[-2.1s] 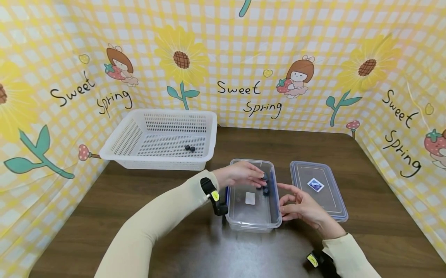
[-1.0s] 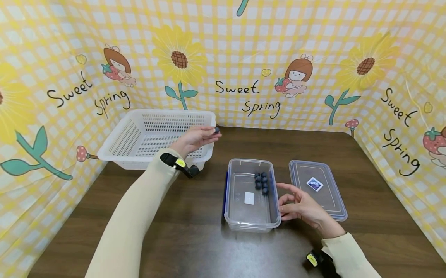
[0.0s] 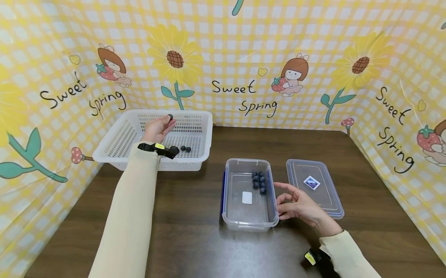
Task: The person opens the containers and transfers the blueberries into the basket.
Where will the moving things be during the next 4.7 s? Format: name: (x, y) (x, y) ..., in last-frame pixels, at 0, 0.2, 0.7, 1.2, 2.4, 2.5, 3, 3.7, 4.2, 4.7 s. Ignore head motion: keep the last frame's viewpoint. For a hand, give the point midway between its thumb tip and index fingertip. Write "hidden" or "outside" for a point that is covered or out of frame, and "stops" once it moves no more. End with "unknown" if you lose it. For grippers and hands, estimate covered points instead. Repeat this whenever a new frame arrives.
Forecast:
blueberry: (170, 117) (169, 117) (173, 133) (180, 137) stops
left hand: (164, 116) (162, 116) (160, 117) (165, 116) (226, 140) (228, 144) (242, 164) (253, 186) (253, 188) (255, 191)

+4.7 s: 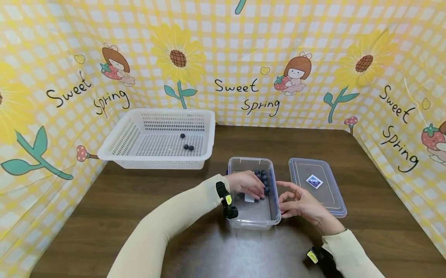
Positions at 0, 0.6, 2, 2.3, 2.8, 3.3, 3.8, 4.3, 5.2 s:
blueberry: (266, 190) (266, 191) (232, 134) (215, 124) (186, 117) (171, 124) (176, 129) (180, 134) (180, 134)
left hand: (257, 189) (261, 190) (225, 134) (208, 124) (182, 118) (166, 123) (161, 124) (166, 124) (221, 135)

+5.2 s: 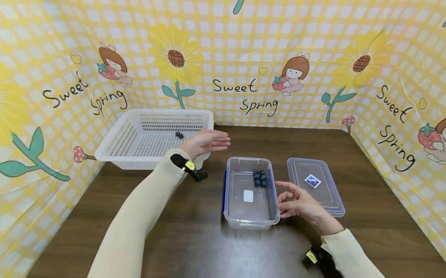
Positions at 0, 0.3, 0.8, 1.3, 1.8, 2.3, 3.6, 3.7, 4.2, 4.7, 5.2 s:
blueberry: (257, 183) (257, 183) (257, 183) hidden hidden hidden (245, 148) (241, 142) (212, 124) (180, 120) (167, 126)
left hand: (219, 135) (234, 148) (246, 169) (251, 179) (251, 183) (254, 185) (237, 145) (233, 140) (203, 122) (174, 117) (160, 123)

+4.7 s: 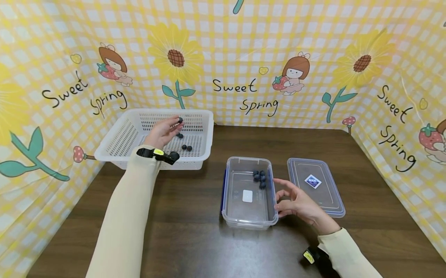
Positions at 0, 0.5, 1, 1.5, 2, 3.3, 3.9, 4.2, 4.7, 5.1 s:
blueberry: (180, 120) (167, 126) (173, 134) stops
left hand: (174, 117) (160, 123) (158, 124) (170, 122) (202, 126) (249, 173) (254, 183) (256, 185) (258, 190) (258, 190)

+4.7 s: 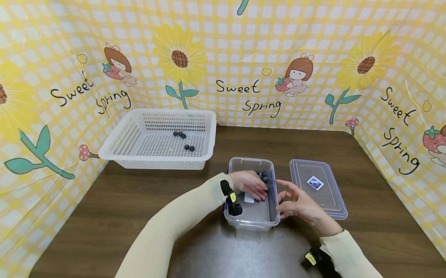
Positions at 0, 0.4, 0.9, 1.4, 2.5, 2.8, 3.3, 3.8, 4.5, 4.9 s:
blueberry: (265, 182) (265, 180) (265, 177) (258, 155) (209, 121) (193, 117) (169, 119) (160, 122) (194, 139) (194, 139)
left hand: (260, 190) (260, 190) (259, 178) (250, 155) (203, 122) (187, 118) (163, 119) (154, 120) (162, 121) (190, 124)

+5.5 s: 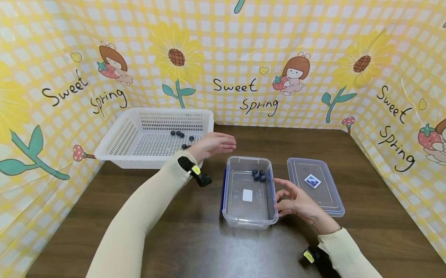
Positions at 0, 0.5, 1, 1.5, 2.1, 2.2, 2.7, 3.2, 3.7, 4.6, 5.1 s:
blueberry: (256, 178) (256, 178) (256, 178) (259, 175) (261, 173) (258, 162) (256, 155) (241, 139) (219, 126) (162, 118) (146, 126)
left hand: (226, 140) (243, 160) (248, 173) (251, 177) (254, 174) (253, 169) (247, 154) (232, 139) (212, 128) (159, 119) (141, 124)

